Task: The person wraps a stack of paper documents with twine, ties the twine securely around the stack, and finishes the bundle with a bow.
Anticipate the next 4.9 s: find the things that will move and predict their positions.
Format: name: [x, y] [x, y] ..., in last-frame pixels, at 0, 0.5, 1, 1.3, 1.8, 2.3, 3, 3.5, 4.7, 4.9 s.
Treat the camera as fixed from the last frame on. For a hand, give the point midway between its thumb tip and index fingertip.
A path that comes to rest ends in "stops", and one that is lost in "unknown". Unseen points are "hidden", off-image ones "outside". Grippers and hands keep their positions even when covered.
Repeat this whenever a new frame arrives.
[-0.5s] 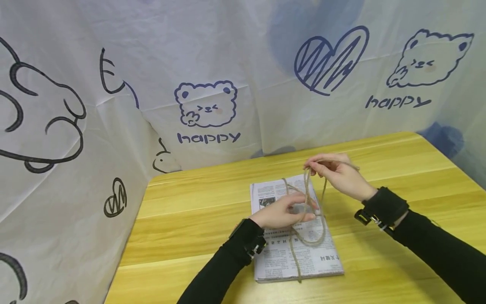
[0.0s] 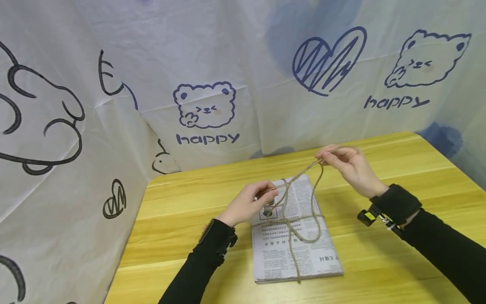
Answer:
left hand: [273, 193] [236, 200] [195, 231] [209, 218] [260, 220] [262, 227] [263, 229] [230, 228] [250, 219] [249, 211]
right hand: [314, 156] [328, 147] [358, 145] [332, 169] [302, 208] [303, 195] [323, 180] [334, 191] [316, 212] [318, 207]

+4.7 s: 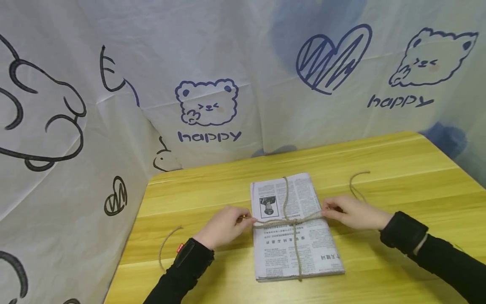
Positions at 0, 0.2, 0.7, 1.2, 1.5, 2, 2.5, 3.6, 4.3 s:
left hand: [252, 218] [251, 210] [243, 219] [243, 222] [243, 219] [245, 227] [242, 224] [274, 189] [271, 187]
right hand: [318, 211] [320, 207] [331, 216] [330, 221] [321, 210] [324, 212] [326, 215] [327, 224] [335, 218]

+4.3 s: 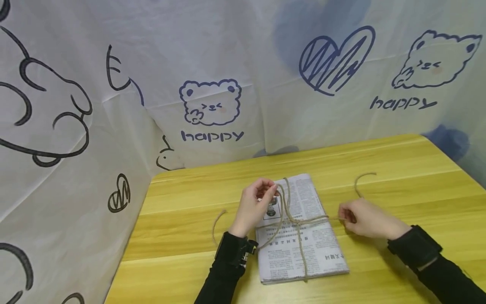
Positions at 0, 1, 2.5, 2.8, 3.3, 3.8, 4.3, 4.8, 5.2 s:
left hand: [273, 187] [271, 188] [268, 188] [268, 188] [268, 189] [266, 187] [270, 188] [266, 188] [262, 193]
right hand: [337, 218] [300, 174] [316, 187] [313, 195] [308, 188] [276, 203] [275, 207] [277, 209] [279, 204]

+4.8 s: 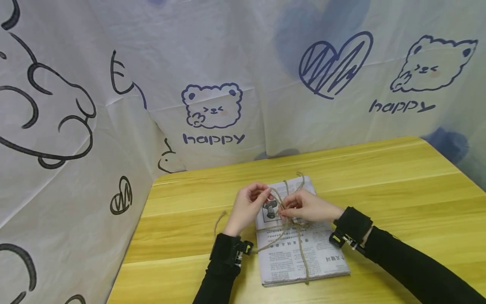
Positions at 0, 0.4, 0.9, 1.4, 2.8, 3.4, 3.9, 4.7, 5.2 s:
brown jute twine: [295, 224] [295, 223] [294, 224] [293, 222] [293, 222] [295, 221] [278, 225] [286, 219] [294, 223]
left hand: [267, 189] [263, 195] [277, 209] [272, 209] [258, 217] [278, 184] [267, 182] [256, 179] [247, 179]
right hand: [278, 211] [280, 205] [282, 202] [288, 193] [294, 184] [286, 181] [274, 218] [292, 231] [324, 238]

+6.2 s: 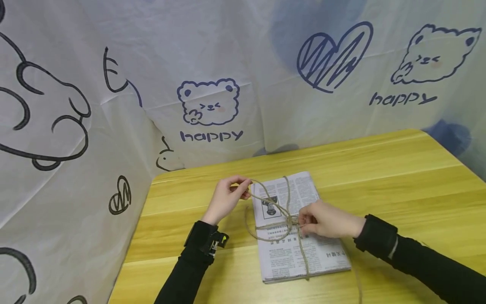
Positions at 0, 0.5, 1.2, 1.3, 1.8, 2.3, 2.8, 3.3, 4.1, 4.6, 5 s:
left hand: [249, 181] [251, 181] [251, 182] [251, 182] [253, 185] [253, 188] [253, 190] [260, 202] [271, 236] [279, 250] [281, 253]
right hand: [296, 227] [290, 220] [293, 219] [294, 219] [297, 216] [297, 214] [297, 212] [296, 207] [292, 199] stops

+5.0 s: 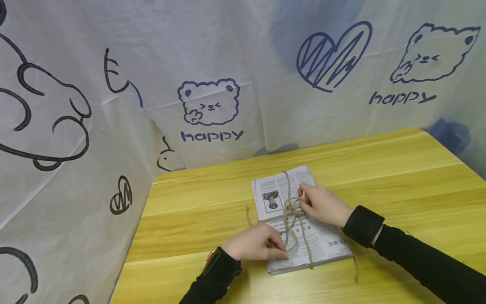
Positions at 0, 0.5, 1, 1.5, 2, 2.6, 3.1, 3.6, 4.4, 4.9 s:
left hand: [282, 251] [287, 259] [278, 219] [275, 195] [285, 201] [283, 198] [285, 197] [283, 196] stops
right hand: [295, 197] [295, 196] [296, 194] [295, 193] [292, 195] [291, 195] [290, 195] [291, 196] [279, 238] [278, 250]

